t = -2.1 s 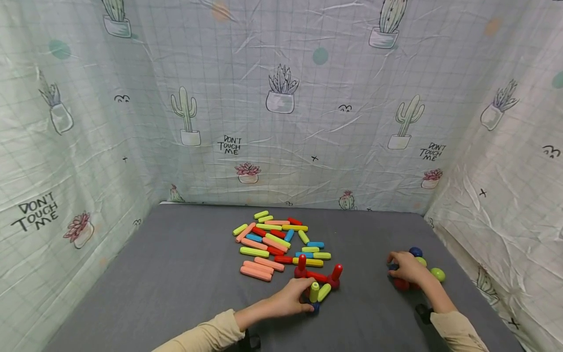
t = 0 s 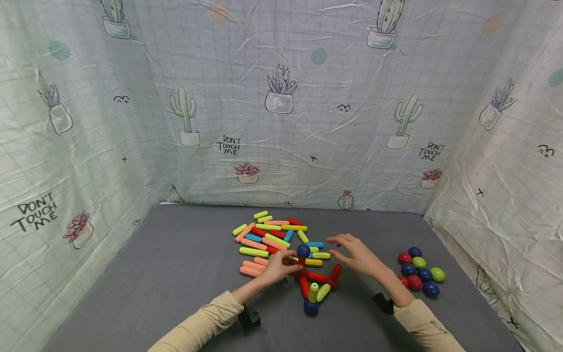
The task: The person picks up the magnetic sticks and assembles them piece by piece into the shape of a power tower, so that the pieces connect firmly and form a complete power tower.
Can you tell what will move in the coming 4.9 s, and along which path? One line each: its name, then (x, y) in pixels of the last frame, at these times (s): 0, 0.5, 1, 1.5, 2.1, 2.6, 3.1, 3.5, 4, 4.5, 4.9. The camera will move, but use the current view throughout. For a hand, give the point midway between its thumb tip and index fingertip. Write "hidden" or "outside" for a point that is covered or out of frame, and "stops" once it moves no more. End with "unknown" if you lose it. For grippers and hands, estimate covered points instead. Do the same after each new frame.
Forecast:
blue magnetic ball: (414, 252) (414, 252) (414, 252) (412, 250) (401, 240) (363, 247) (342, 259) stops
left hand: (300, 262) (301, 263) (301, 263) (301, 264) (301, 262) (302, 262) (301, 264) (294, 272) (307, 294) (314, 291) (315, 292)
right hand: (327, 249) (394, 244) (412, 251) (410, 253) (398, 242) (358, 250) (338, 263) (352, 250) (397, 247) (405, 264) (403, 270)

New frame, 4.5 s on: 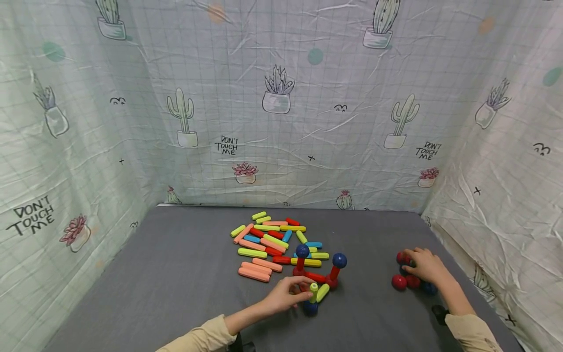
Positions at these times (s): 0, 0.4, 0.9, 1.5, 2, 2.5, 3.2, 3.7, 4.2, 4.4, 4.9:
blue magnetic ball: (405, 269) (404, 266) (402, 262) (359, 250) (321, 277) (317, 282) stops
long salmon magnetic stick: (253, 274) (253, 274) (253, 274) (253, 274) (253, 274) (253, 274) (253, 274) (263, 279) (263, 283) (280, 282) (305, 292)
left hand: (312, 291) (313, 292) (313, 293) (314, 293) (312, 294) (312, 296) (260, 272) (257, 275) (261, 276) (273, 277) (300, 281)
right hand: (403, 263) (400, 268) (396, 263) (354, 253) (318, 281) (312, 288) (315, 286) stops

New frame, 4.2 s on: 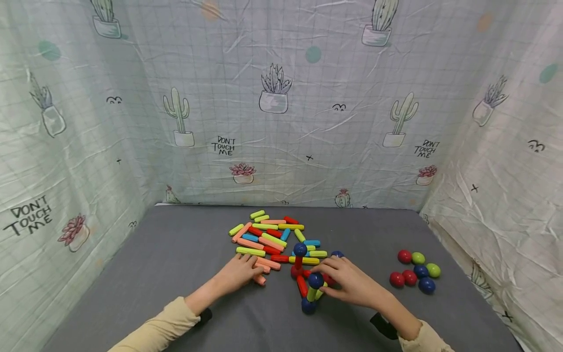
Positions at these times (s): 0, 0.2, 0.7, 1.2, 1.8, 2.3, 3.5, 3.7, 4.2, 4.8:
blue magnetic ball: (300, 250) (300, 250) (300, 250) (300, 250) (300, 250) (297, 248) (301, 251) (308, 246) (320, 247) (317, 245)
blue magnetic ball: (337, 255) (337, 255) (337, 255) (337, 255) (337, 255) (337, 255) (339, 261) (342, 266) (335, 281) (334, 280)
blue magnetic ball: (316, 281) (316, 281) (316, 281) (316, 281) (316, 281) (316, 281) (315, 280) (314, 277) (303, 270) (303, 270)
long salmon magnetic stick: (259, 279) (276, 278) (301, 286) (302, 287) (302, 280) (302, 274) (303, 274) (305, 270) (311, 261) (309, 259)
left hand: (259, 274) (271, 275) (298, 279) (301, 278) (298, 265) (300, 262) (305, 289) (300, 286) (286, 271) (263, 270)
right hand: (315, 284) (314, 284) (314, 284) (314, 284) (315, 284) (315, 283) (335, 282) (337, 287) (333, 297) (331, 280)

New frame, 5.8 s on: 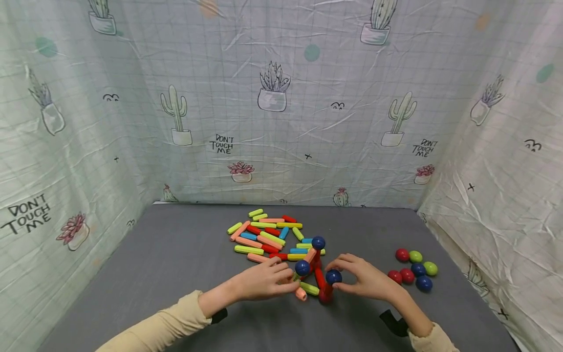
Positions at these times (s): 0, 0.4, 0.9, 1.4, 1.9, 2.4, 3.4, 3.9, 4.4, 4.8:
blue magnetic ball: (318, 242) (318, 242) (318, 242) (318, 242) (318, 242) (313, 239) (340, 260) stops
blue magnetic ball: (333, 277) (333, 277) (333, 277) (333, 277) (333, 277) (332, 276) (300, 277) stops
blue magnetic ball: (302, 268) (302, 268) (290, 257) (291, 258) (294, 261) (295, 261) (308, 245) stops
long salmon magnetic stick: (310, 257) (310, 257) (310, 257) (310, 257) (310, 257) (305, 254) (321, 262) stops
long salmon magnetic stick: (298, 291) (321, 299) (317, 289) (316, 284) (311, 278) (311, 278) (304, 261) stops
long salmon magnetic stick: (259, 258) (259, 258) (259, 258) (259, 258) (259, 258) (259, 258) (259, 258) (259, 258) (251, 258) (251, 270)
left hand: (293, 287) (318, 291) (314, 280) (311, 278) (289, 259) (281, 271) (292, 254) (292, 257) (282, 255) (276, 247)
right hand: (329, 280) (330, 281) (330, 280) (327, 280) (328, 292) (328, 299) (311, 300) (341, 255) (334, 262) (334, 263)

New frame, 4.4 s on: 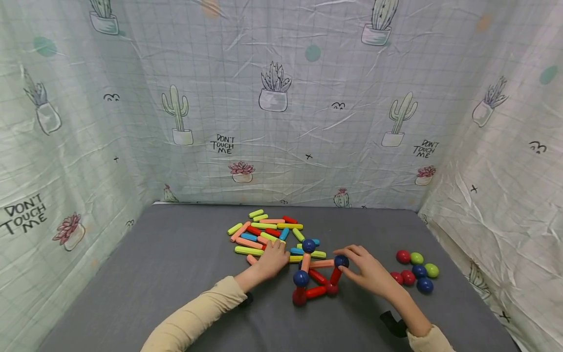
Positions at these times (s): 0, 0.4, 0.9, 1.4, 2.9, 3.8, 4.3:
red and green magnetic tower base: (317, 282) (317, 282) (317, 282) (317, 282) (317, 282) (316, 286) (304, 278)
blue magnetic ball: (341, 262) (341, 262) (341, 262) (341, 262) (338, 266) (336, 267) (325, 263)
blue magnetic ball: (301, 279) (301, 279) (301, 279) hidden hidden (301, 272) (289, 260)
long yellow magnetic stick: (296, 258) (292, 253) (299, 240) (330, 275) (318, 281) (316, 280) (305, 273)
long salmon magnetic stick: (252, 260) (252, 272) (244, 281) stops
left hand: (283, 256) (277, 249) (289, 249) (317, 281) (314, 277) (291, 292) (273, 277)
right hand: (335, 264) (335, 265) (335, 264) (336, 265) (331, 269) (332, 281) (322, 277)

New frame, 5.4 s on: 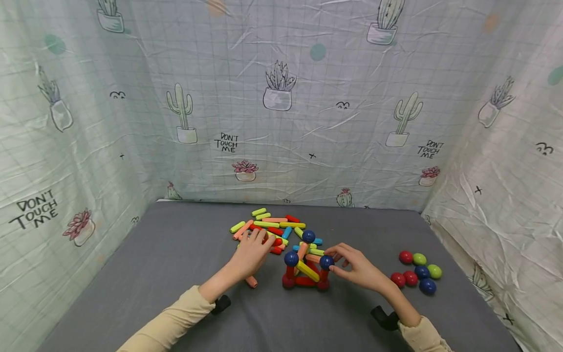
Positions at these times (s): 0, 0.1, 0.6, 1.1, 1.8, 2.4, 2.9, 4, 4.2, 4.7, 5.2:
red and green magnetic tower base: (306, 276) (306, 276) (306, 276) (306, 276) (301, 276) (283, 275) (287, 275) stops
blue magnetic ball: (326, 262) (326, 262) (326, 262) (326, 262) (321, 263) (299, 264) (303, 266) stops
blue magnetic ball: (291, 258) (291, 258) hidden hidden (287, 260) (264, 252) (271, 249) stops
blue magnetic ball: (308, 237) (308, 237) (308, 237) (308, 237) (304, 236) (291, 236) (300, 237) (301, 238) (301, 238) hidden hidden
long salmon magnetic stick: (303, 250) (303, 250) hidden hidden (298, 249) (282, 248) (291, 248) (290, 249) (290, 249) (290, 249) hidden
long yellow magnetic stick: (307, 271) (307, 271) (307, 271) (307, 271) (302, 271) (281, 270) (286, 270) stops
short red magnetic stick: (275, 250) (280, 249) (310, 257) (313, 262) (304, 260) (282, 258) (287, 258) stops
short lime magnetic stick: (318, 252) (318, 252) (318, 252) (318, 252) (318, 252) (318, 252) (315, 251) (321, 223) (306, 226) (289, 238) (286, 243)
left hand: (272, 246) (280, 242) (308, 260) (310, 264) (291, 263) (269, 259) (275, 256) stops
right hand: (325, 264) (325, 264) (325, 263) (326, 263) (320, 263) (318, 253) (312, 254) (316, 227) (302, 230) (284, 243) (280, 247)

